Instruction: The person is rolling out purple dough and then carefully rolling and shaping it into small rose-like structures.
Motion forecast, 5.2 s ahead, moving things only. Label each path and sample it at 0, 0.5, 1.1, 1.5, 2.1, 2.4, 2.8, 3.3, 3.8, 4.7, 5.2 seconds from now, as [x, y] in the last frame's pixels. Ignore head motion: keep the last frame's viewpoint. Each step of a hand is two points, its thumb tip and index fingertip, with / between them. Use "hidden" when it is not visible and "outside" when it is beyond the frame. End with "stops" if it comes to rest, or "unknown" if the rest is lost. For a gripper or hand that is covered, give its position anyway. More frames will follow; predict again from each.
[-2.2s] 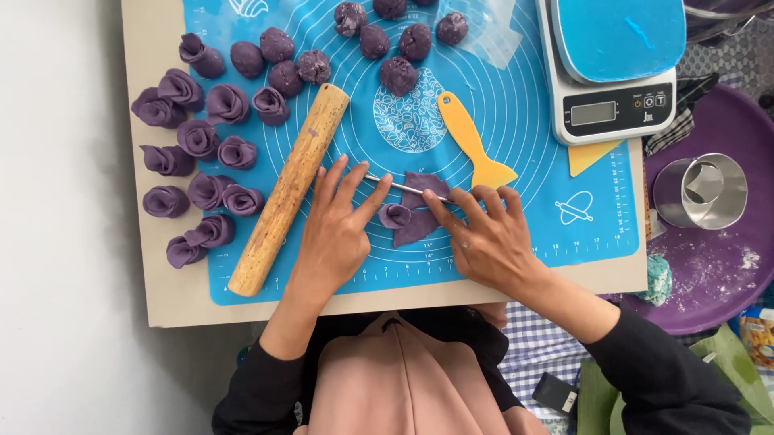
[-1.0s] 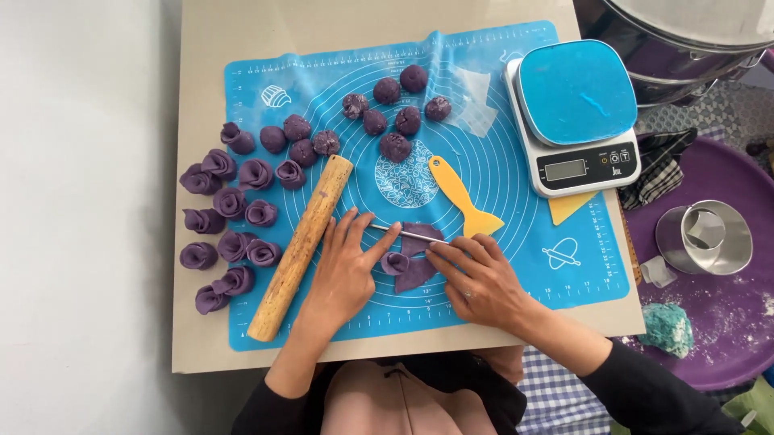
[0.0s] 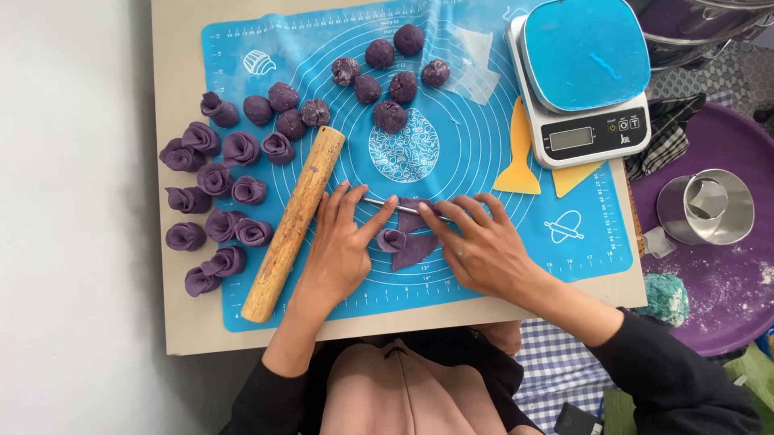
thin metal rod: [417, 211] [415, 210] [414, 207] [414, 204] [417, 201] [422, 198] [422, 192] [432, 182] [443, 185] [425, 228] [434, 231]
left hand: [348, 234]/[394, 201] [346, 232]/[394, 207] [345, 227]/[398, 202] [348, 224]/[399, 200] [350, 217]/[400, 199] [352, 218]/[402, 192] [354, 215]/[409, 189] [360, 199]/[412, 174] [393, 173]/[394, 168] [375, 200]/[401, 217] [387, 212]/[417, 213]
right hand: [444, 239]/[421, 216] [434, 248]/[416, 215] [433, 243]/[417, 214] [439, 241]/[417, 212] [445, 225]/[419, 203] [452, 229]/[425, 200] [447, 222]/[423, 193] [445, 218]/[424, 185] [484, 213]/[457, 176] [462, 271]/[451, 257] [450, 270]/[433, 243]

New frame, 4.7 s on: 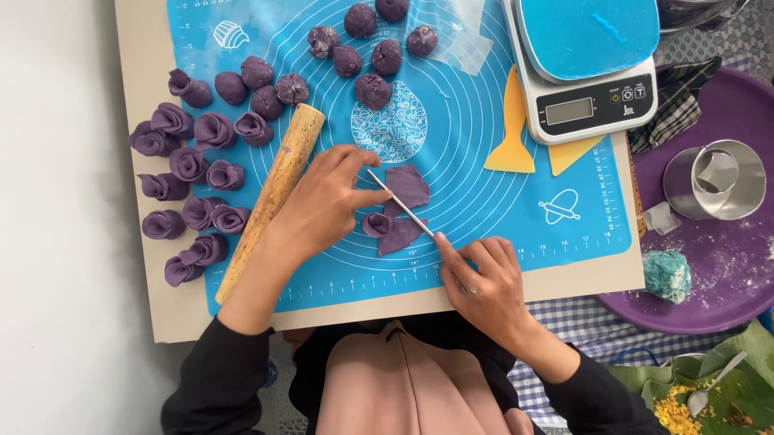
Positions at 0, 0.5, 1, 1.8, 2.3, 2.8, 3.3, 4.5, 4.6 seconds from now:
thin metal rod: [409, 211] [423, 216] [425, 216] [431, 207] [436, 202] [440, 187] [444, 182] [453, 167] [436, 184]
left hand: [356, 183]/[383, 201] [368, 195]/[401, 196] [371, 197]/[410, 188] [375, 181]/[413, 188] [373, 180]/[417, 191] [391, 172]/[432, 182] [394, 174]/[436, 183] [350, 176]/[388, 167] [345, 177]/[385, 167]
right hand: [449, 256]/[436, 242] [437, 255]/[418, 227] [434, 247]/[415, 214] [436, 248]/[417, 207] [440, 246]/[425, 203] [433, 243]/[431, 200] [441, 237]/[440, 195] [497, 198]/[465, 168] [475, 203]/[435, 185]

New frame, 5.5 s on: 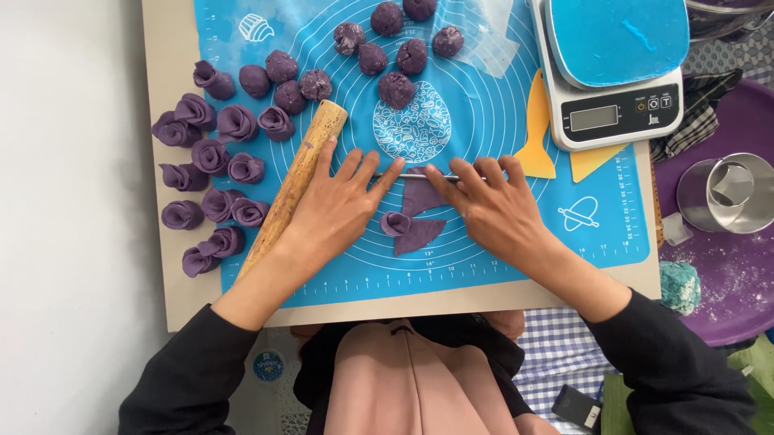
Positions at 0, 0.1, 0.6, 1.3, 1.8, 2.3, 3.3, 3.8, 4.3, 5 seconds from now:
thin metal rod: [433, 176] [432, 169] [434, 146] [444, 166] stops
flat purple dough petal: [423, 195] [423, 195] [423, 195] [415, 197] [402, 197] [386, 210] [397, 216] [396, 212] [399, 209] [405, 205]
left hand: [361, 190]/[400, 166] [365, 192]/[402, 174] [353, 185]/[399, 147] [391, 180]/[405, 153] [384, 196]/[394, 190] [371, 222]/[379, 217] [384, 242]/[397, 240] [381, 218]/[387, 209] [388, 206]/[396, 202] [396, 218]/[395, 210]
right hand: [460, 185]/[430, 175] [463, 172]/[431, 160] [473, 159]/[439, 139] [419, 186]/[416, 184] [422, 191]/[410, 201] [392, 239]/[390, 211] [394, 240]/[399, 209] [402, 235]/[397, 213] [408, 214]/[396, 205] [401, 202]/[395, 189]

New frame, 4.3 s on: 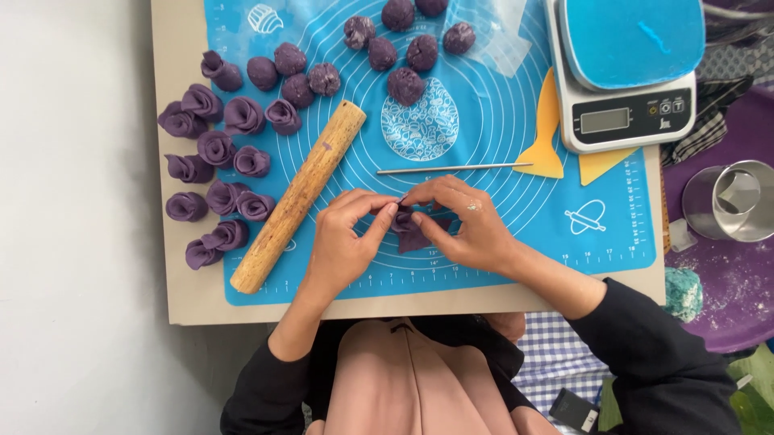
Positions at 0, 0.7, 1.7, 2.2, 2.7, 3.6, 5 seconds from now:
left hand: [395, 205]/[404, 202] [403, 218]/[401, 210] [397, 221]/[400, 216] [396, 217]/[398, 213] [394, 216]/[398, 211] [399, 227]/[399, 182] [400, 223]/[404, 212]
right hand: [414, 214]/[403, 205] [408, 202]/[402, 189] [420, 199]/[406, 188] [426, 225]/[420, 218] [424, 210]/[421, 203] [420, 209]/[421, 195] [413, 226]/[409, 190]

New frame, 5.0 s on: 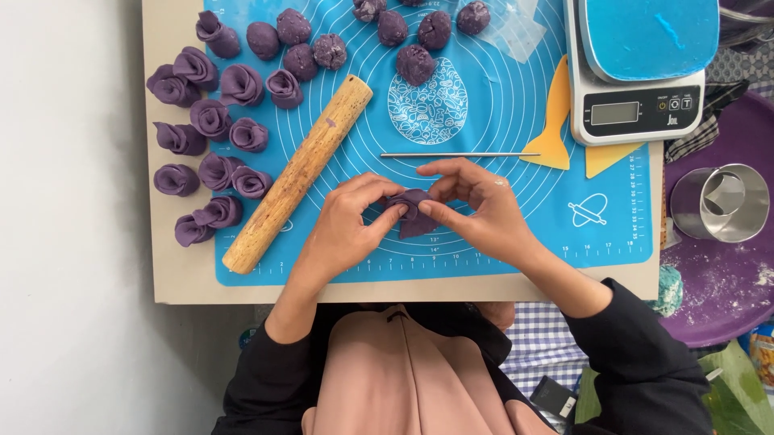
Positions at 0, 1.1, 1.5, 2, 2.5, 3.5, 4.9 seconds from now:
left hand: [405, 207]/[409, 196] [401, 204]/[409, 191] [392, 199]/[403, 183] [389, 225]/[383, 169] [400, 223]/[383, 169] [402, 219]/[398, 200] [402, 220]/[398, 201]
right hand: [419, 211]/[417, 172] [419, 219]/[419, 215] [425, 208]/[412, 216] [424, 209]/[408, 214] [417, 220]/[411, 187] [425, 214]/[413, 180] [422, 231]/[419, 221]

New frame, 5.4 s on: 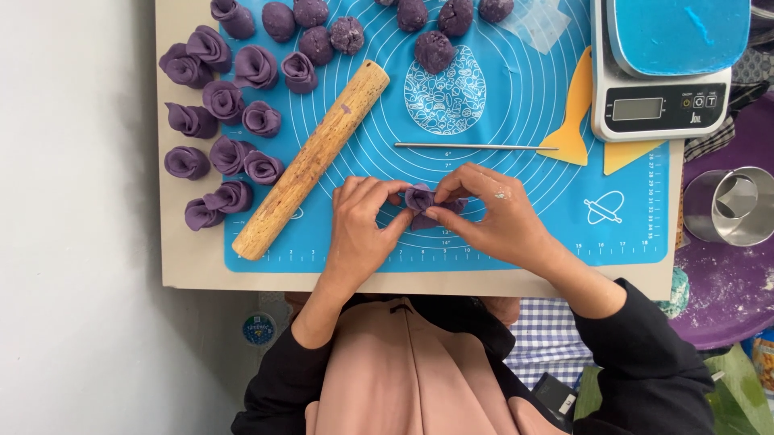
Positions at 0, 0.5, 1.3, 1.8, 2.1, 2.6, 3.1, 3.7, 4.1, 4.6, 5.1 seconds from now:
left hand: [416, 211]/[411, 190] [415, 209]/[410, 189] [415, 209]/[420, 175] [413, 206]/[411, 186] [414, 206]/[412, 187] [415, 205]/[412, 186] [413, 205]/[412, 188] [412, 205]/[412, 187] [414, 206]/[412, 187] [415, 205]/[413, 188] [400, 205]/[410, 177]
right hand: [430, 213]/[437, 200] [432, 216]/[418, 199] [444, 204]/[430, 168] [438, 202]/[429, 159] [438, 203]/[428, 157] [438, 203]/[433, 154] [447, 187]/[427, 202] [445, 189]/[439, 191] [444, 187]/[439, 176] [439, 192]/[430, 178] [498, 151]/[495, 142]

